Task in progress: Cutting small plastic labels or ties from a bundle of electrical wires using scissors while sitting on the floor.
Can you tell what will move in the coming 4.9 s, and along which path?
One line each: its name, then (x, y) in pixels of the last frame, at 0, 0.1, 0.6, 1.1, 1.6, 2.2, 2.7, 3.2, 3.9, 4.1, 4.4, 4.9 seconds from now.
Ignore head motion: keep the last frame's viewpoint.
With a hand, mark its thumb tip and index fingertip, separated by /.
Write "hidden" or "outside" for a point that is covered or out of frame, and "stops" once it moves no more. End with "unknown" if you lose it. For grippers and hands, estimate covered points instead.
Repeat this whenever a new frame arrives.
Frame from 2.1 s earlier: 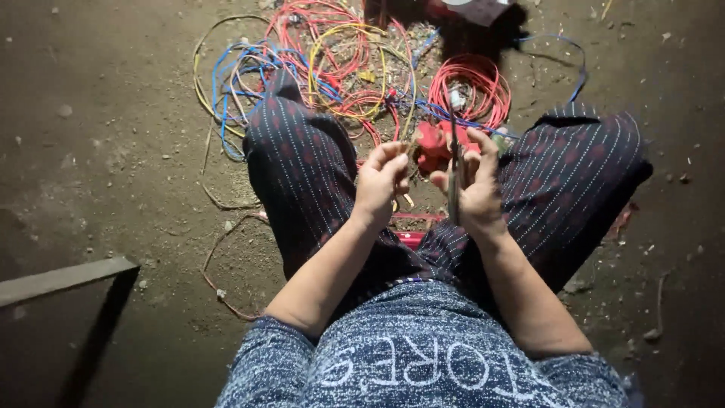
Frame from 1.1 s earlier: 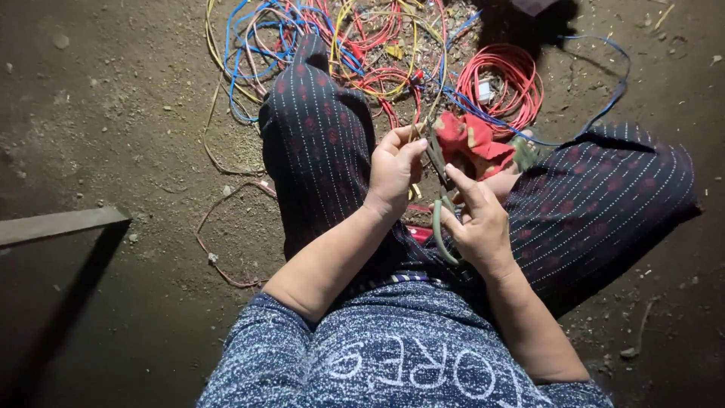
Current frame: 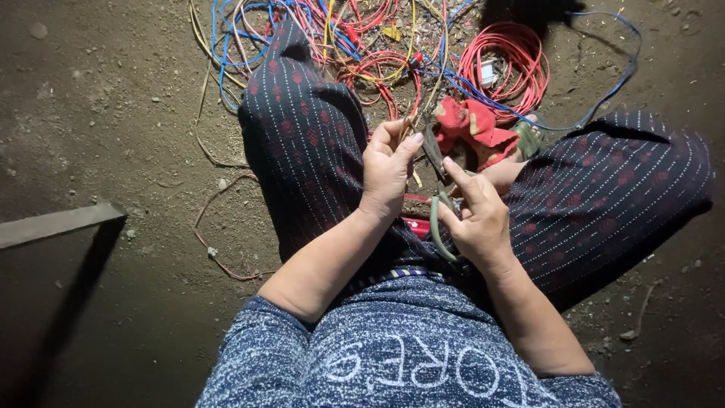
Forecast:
green-handled scissors: (443, 177) (443, 178) (447, 176) (448, 175) (449, 173) (447, 169) (449, 169) (453, 168) (456, 172) (456, 173) (457, 176) (469, 179)
left hand: (422, 135)/(413, 121) (423, 135)/(414, 123) (426, 140)/(419, 133) (426, 140)/(420, 137) (424, 135)/(418, 133) (408, 137)/(413, 122) (417, 138)/(420, 123) (421, 144)/(427, 133) (416, 140)/(427, 132) (414, 140)/(425, 130) (414, 140)/(425, 129) (409, 131)/(420, 116)
right hand: (428, 203)/(447, 161) (428, 201)/(446, 161) (434, 200)/(450, 160) (434, 199)/(450, 162) (437, 195)/(453, 157) (436, 193)/(451, 155) (438, 189)/(452, 152) (438, 188)/(452, 151) (442, 193)/(457, 154) (443, 196)/(457, 156) (445, 200)/(457, 158) (450, 201)/(470, 152)

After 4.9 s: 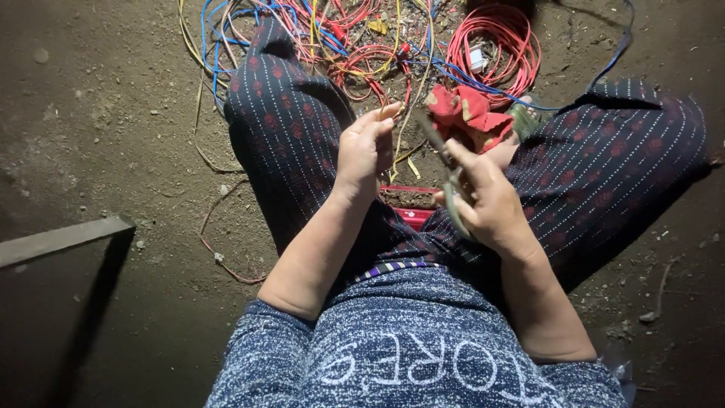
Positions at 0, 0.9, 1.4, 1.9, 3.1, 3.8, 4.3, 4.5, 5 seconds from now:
green-handled scissors: (451, 168) (466, 160) (453, 170) (444, 159) (450, 161) (438, 160) (438, 159) (439, 158) (444, 165)
left hand: (388, 124)/(398, 107) (388, 134)/(400, 113) (393, 134)/(406, 120) (390, 124)/(399, 113) (387, 120)/(396, 105) (388, 123)/(396, 106) (396, 131)/(399, 118) (398, 133)/(401, 119) (402, 136)/(408, 122)
right hand: (434, 191)/(450, 141) (442, 190)/(461, 137) (440, 196)/(446, 148) (444, 183)/(442, 143) (426, 196)/(453, 136) (428, 187)/(435, 145) (430, 182)/(435, 145) (430, 183)/(436, 144) (436, 191)/(441, 150)

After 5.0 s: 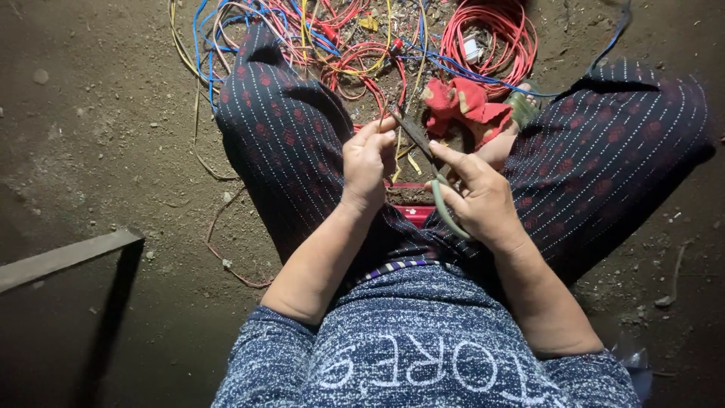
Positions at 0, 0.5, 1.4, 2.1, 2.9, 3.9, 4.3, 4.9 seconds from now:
green-handled scissors: (434, 162) (445, 167) (435, 159) (434, 159) (448, 157) (461, 159) (461, 169) (468, 172)
left hand: (391, 136)/(396, 120) (386, 133)/(396, 119) (380, 126)/(386, 107) (390, 138)/(393, 119) (395, 137)/(401, 120) (390, 128)/(390, 114) (384, 125)/(382, 116) (384, 122)/(390, 132)
right hand: (428, 189)/(430, 148) (441, 191)/(440, 150) (432, 185)/(437, 145) (426, 183)/(431, 144) (444, 187)/(446, 145) (462, 191)/(464, 145) (469, 200)/(462, 159) (458, 221)/(454, 153)

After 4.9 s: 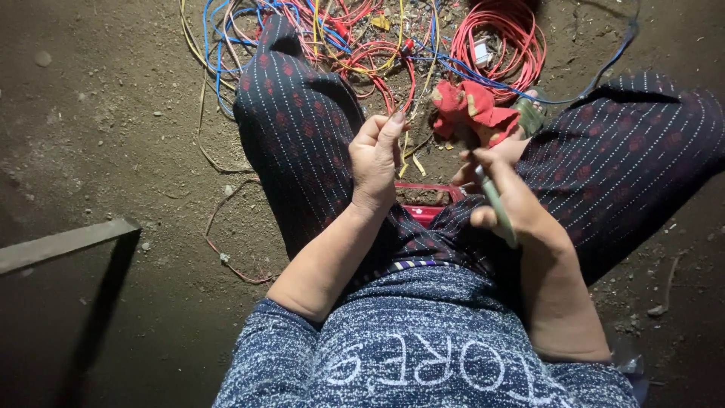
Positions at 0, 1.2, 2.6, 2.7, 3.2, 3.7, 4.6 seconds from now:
green-handled scissors: (480, 172) (488, 150) (444, 162) stops
pale yellow wire: (408, 116) (449, 144) (408, 114) stops
left hand: (400, 118)/(405, 128) (450, 154)/(443, 154) (403, 124)/(408, 116) (403, 124)/(407, 117) (408, 121)/(408, 120) stops
right hand: (468, 221)/(466, 154) (465, 159)/(480, 133) (439, 191)/(449, 152) (440, 191)/(450, 152) (437, 187)/(452, 150) (435, 189)/(451, 152) (427, 184)/(445, 151)

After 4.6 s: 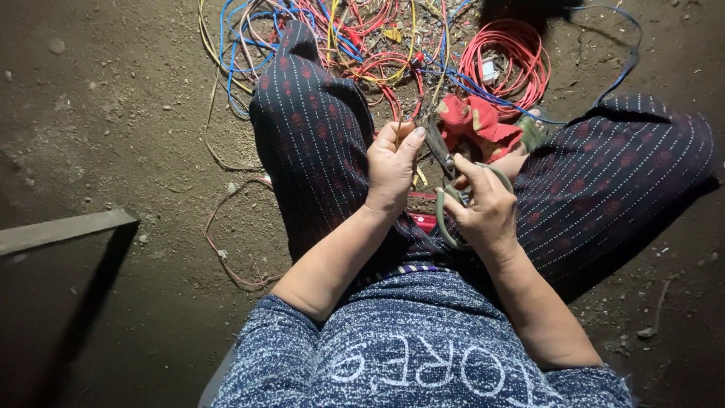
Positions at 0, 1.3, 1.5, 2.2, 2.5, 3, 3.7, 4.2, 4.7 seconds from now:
green-handled scissors: (451, 169) (452, 168) (452, 168) (452, 170) (451, 170) (450, 168) (464, 181) (510, 122) (486, 140)
pale yellow wire: (423, 121) (421, 121) (421, 121) (420, 122) (421, 122) (421, 122) (421, 122) (449, 147) (451, 148)
left hand: (423, 129)/(417, 127) (426, 131)/(414, 123) (427, 131)/(415, 120) (424, 130)/(418, 125) (424, 130)/(418, 126) (424, 129)/(418, 127) (411, 127)/(416, 122) (441, 154)/(443, 151) (442, 152)/(444, 149)
right hand: (435, 188)/(455, 157) (435, 187)/(456, 154) (437, 188)/(458, 154) (436, 189)/(457, 155) (435, 190)/(455, 156) (435, 188)/(455, 156) (446, 198)/(466, 158) (471, 148)/(504, 111) (459, 154)/(493, 124)

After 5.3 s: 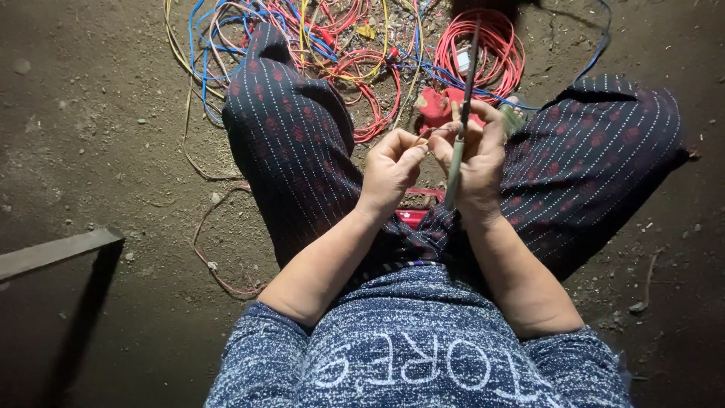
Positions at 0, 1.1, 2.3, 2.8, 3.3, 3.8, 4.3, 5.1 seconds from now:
green-handled scissors: (463, 122) (460, 124) (460, 180) (461, 180) (468, 180) (474, 184) (451, 156) (452, 160)
pale yellow wire: (425, 139) (425, 138) (410, 124) (409, 127) (412, 130) (405, 125) (405, 129) (411, 127)
left hand: (422, 148)/(424, 145) (422, 144)/(420, 141) (409, 136)/(414, 132) (411, 141)/(414, 140) (412, 144)/(414, 139) (403, 134)/(404, 126) (415, 145)/(415, 130) (418, 142)/(418, 146)
right hand: (432, 137)/(469, 102) (431, 140)/(468, 101) (447, 207)/(458, 166) (453, 200)/(458, 163) (468, 193)/(463, 165) (453, 223)/(462, 169) (459, 181)/(448, 149) (456, 179)/(447, 147)

